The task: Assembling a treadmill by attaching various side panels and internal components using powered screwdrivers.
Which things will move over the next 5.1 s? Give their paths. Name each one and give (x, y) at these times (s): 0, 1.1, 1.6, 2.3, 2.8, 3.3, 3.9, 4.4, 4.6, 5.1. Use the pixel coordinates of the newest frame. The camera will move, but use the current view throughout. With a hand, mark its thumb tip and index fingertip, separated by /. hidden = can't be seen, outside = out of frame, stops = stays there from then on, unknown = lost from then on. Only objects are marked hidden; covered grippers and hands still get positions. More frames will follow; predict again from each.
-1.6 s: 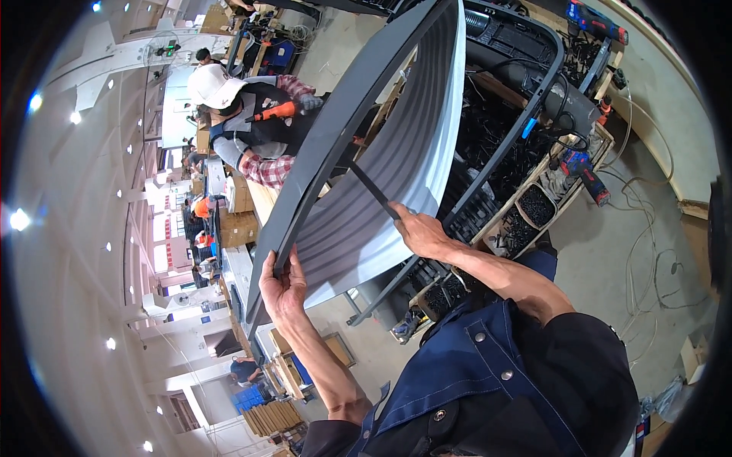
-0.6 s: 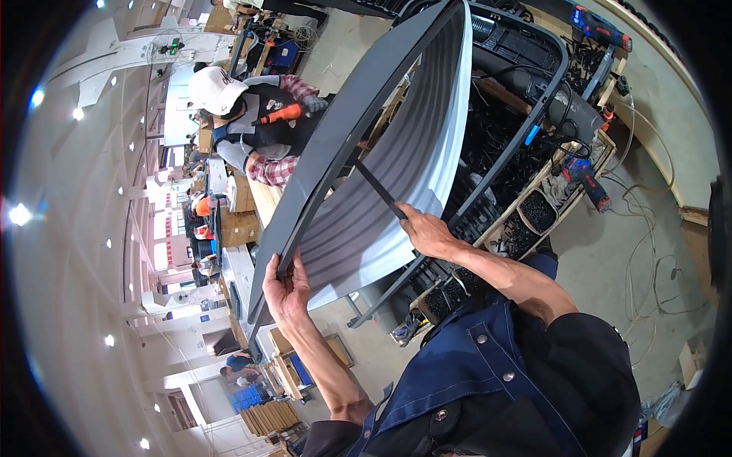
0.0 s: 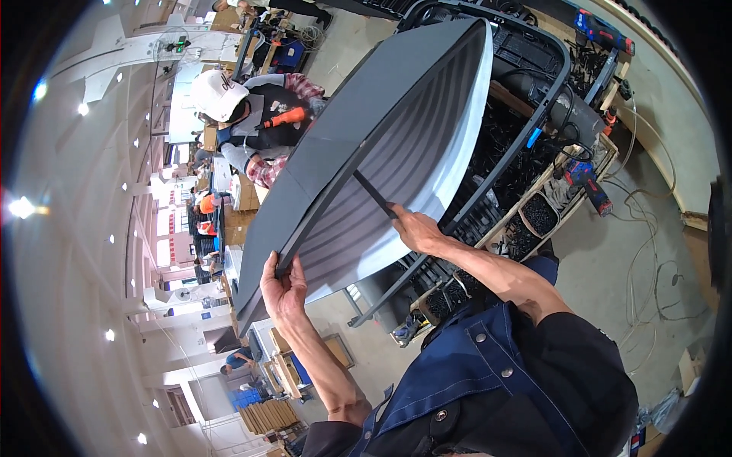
treadmill deck with dark running belt: (343, 149) (341, 180) (351, 175) (389, 187) (404, 194) (427, 172) (405, 184) (424, 157) (421, 166) (413, 179)
black prop bar: (376, 195) (398, 221) (412, 219) hidden hidden hidden hidden hidden hidden hidden
left hand: (270, 253)/(273, 249) (298, 259)/(300, 258) (319, 259)/(323, 258) (374, 266)/(381, 264) (387, 269)/(396, 264) (400, 296)/(417, 296) (376, 286)/(383, 279) (372, 292)/(381, 281) (375, 282)/(388, 271) (367, 300)/(384, 290)
right hand: (396, 220)/(393, 201) (400, 228)/(394, 208) (404, 225)/(403, 208) (508, 66)/(515, 76) (531, 81)/(553, 96) (547, 85)/(563, 83) (548, 90)/(554, 89) (546, 115)/(549, 102) (607, 92)/(607, 88) (624, 111)/(630, 106)

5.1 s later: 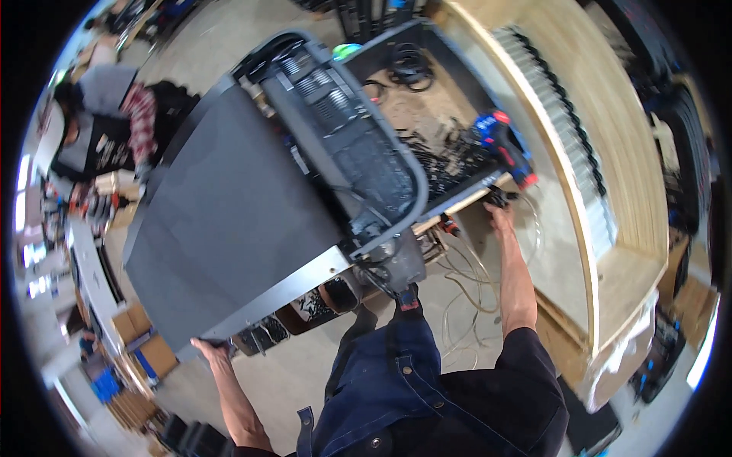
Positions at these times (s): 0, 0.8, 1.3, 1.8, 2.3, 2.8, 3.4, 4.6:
treadmill deck with dark running belt: (229, 223) (214, 230) stops
black pneumatic screwdriver: (499, 198) (595, 307) (456, 417) (289, 399) (208, 369) (220, 365) (193, 372) (175, 365)
black bolt: hidden hidden hidden hidden (250, 347) (248, 359) (238, 333) hidden
left hand: (190, 333)/(203, 320) (265, 330)/(264, 330) (265, 316)/(264, 313) (263, 320)/(257, 317) (245, 353)/(248, 343) (248, 365)/(247, 355) (233, 335)/(239, 328) (208, 313)/(217, 301)
right hand: (487, 204)/(500, 196) (600, 294)/(605, 276) (472, 426)/(490, 399) (289, 397)/(289, 361) (202, 360)/(193, 324) (216, 347)/(208, 317) (197, 357)/(185, 329) (200, 351)/(186, 347)

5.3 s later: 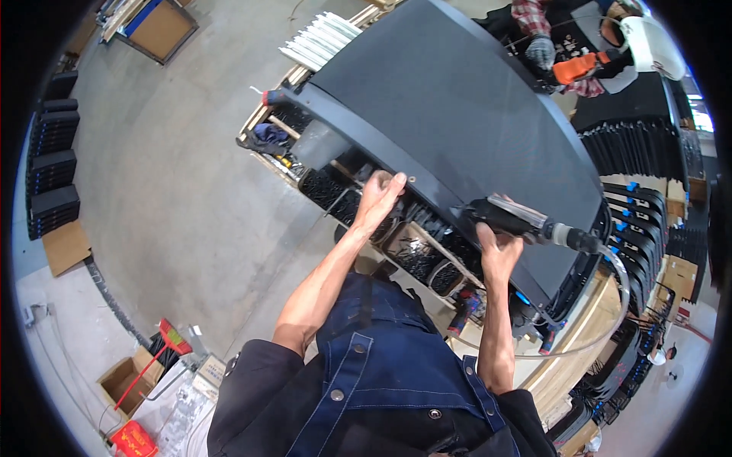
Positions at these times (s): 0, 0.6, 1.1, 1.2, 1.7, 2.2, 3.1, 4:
black pneumatic screwdriver: (511, 219) (507, 217) (507, 217) (507, 217) (507, 217) (507, 217) (520, 207) (505, 206)
L-shaped metal socket wrench: hidden (351, 201) (336, 283) (334, 287) (373, 309) (417, 295) (407, 247) (427, 246)
left hand: (405, 175)/(401, 180) (343, 213)/(344, 201) (346, 256)/(349, 254) (349, 253)/(351, 257) (384, 271)/(383, 268) (425, 298)/(420, 287) (434, 210)/(433, 216) (451, 213)/(452, 203)
right hand: (484, 225)/(502, 209) (380, 232)/(380, 227) (376, 232)/(379, 231) (378, 232)/(379, 230) (407, 265)/(400, 258) (445, 295)/(436, 287) (485, 212)/(519, 171) (481, 209)/(505, 193)

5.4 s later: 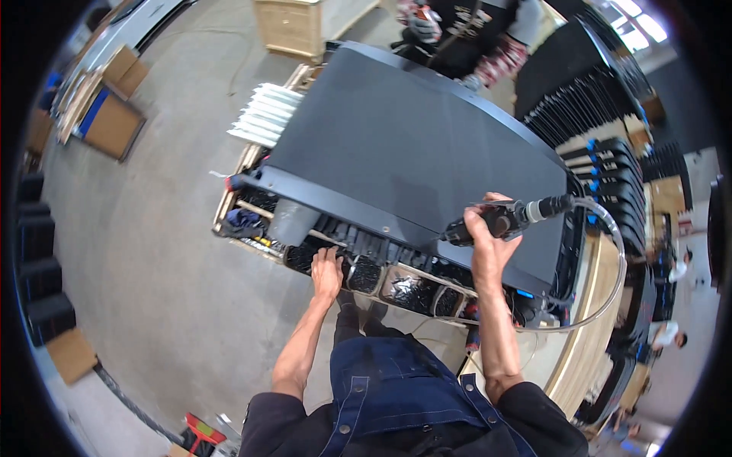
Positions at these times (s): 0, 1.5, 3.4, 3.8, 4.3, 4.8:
black pneumatic screwdriver: (492, 221) (539, 334) (538, 328) stops
orange pneumatic screwdriver: hidden (509, 320) hidden (530, 355) (557, 394) (580, 399)
small bunch of black screws: hidden (423, 229) (442, 238) stops
left hand: (344, 260)/(338, 249) (384, 209)/(385, 211) (418, 300)/(412, 280) (404, 304)/(402, 294) (404, 287)/(409, 287) (411, 281)/(410, 286)
right hand: (463, 219)/(483, 204) (523, 334)/(530, 331) (504, 317)/(508, 313) (530, 353)/(528, 351) (572, 391)/(564, 379) (582, 401)/(591, 388)

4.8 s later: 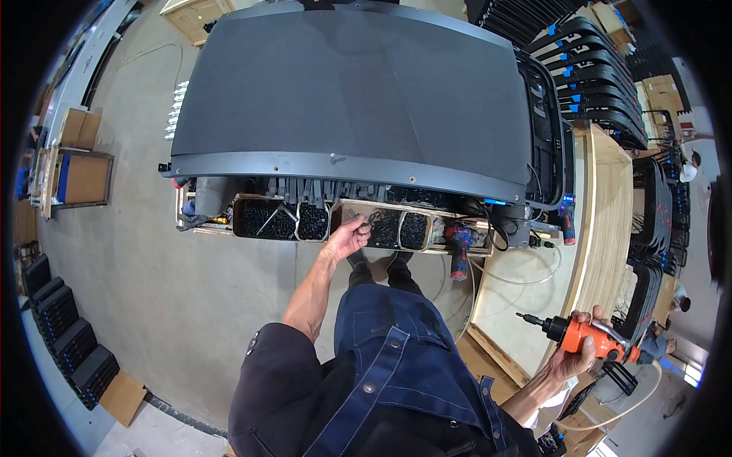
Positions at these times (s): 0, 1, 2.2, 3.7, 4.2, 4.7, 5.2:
orange pneumatic screwdriver: (586, 337) (556, 277) (591, 248) (573, 188) (568, 228) (530, 219) (498, 195)
black screws: (366, 224) (431, 256) (504, 224) hidden (468, 235) (434, 225) (422, 187)
left hand: (362, 216)/(363, 222) (428, 244)/(439, 243) (502, 217)/(506, 221) (467, 237)/(476, 234) (458, 234)/(467, 231) (434, 221)/(435, 226) (413, 181)/(429, 189)
right hand: (589, 339)/(603, 319) (556, 276)/(562, 243) (579, 244)/(593, 225) (553, 193)/(560, 165) (563, 229)/(571, 198) (526, 204)/(535, 188) (467, 184)/(503, 160)

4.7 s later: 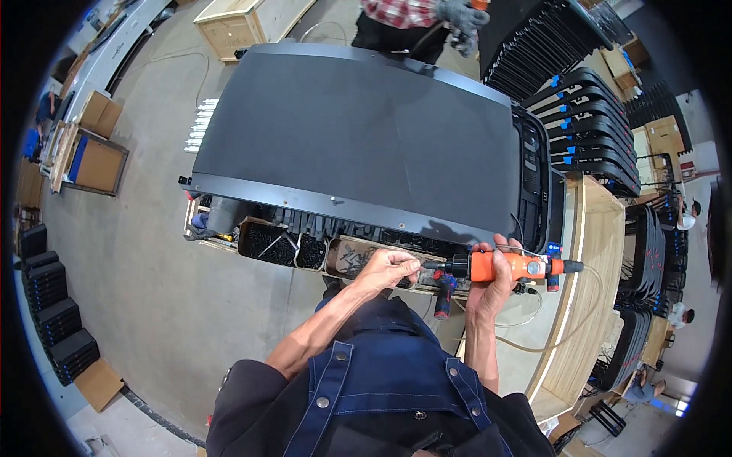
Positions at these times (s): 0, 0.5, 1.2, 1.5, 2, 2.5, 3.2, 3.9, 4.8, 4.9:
orange pneumatic screwdriver: (503, 266) (469, 244) (442, 214) (430, 209) (453, 214) (521, 339) (501, 356) (517, 303) (343, 265) (339, 260)
small bunch of black screws: (336, 201) (336, 201) (336, 201) (336, 199) (338, 198) (323, 198) (366, 259) (401, 307) (290, 262) (288, 253)
black screws: (419, 266) (413, 232) hidden hidden hidden hidden hidden hidden hidden hidden
left hand: (419, 263)/(420, 267) (405, 226)/(419, 234) (339, 227)/(334, 231) (339, 213)/(332, 200) (339, 201)/(335, 198) (325, 196)/(325, 193) (415, 262)/(408, 263) (402, 288)/(412, 289) (284, 251)/(302, 256) (277, 244)/(296, 247)
right hand: (499, 253)/(512, 238) (444, 233)/(478, 215) (406, 216)/(416, 193) (397, 216)/(405, 193) (412, 220)/(428, 186) (512, 332)/(526, 322) (496, 349)/(502, 343) (508, 305)/(521, 279) (326, 264)/(359, 230) (323, 256)/(358, 222)

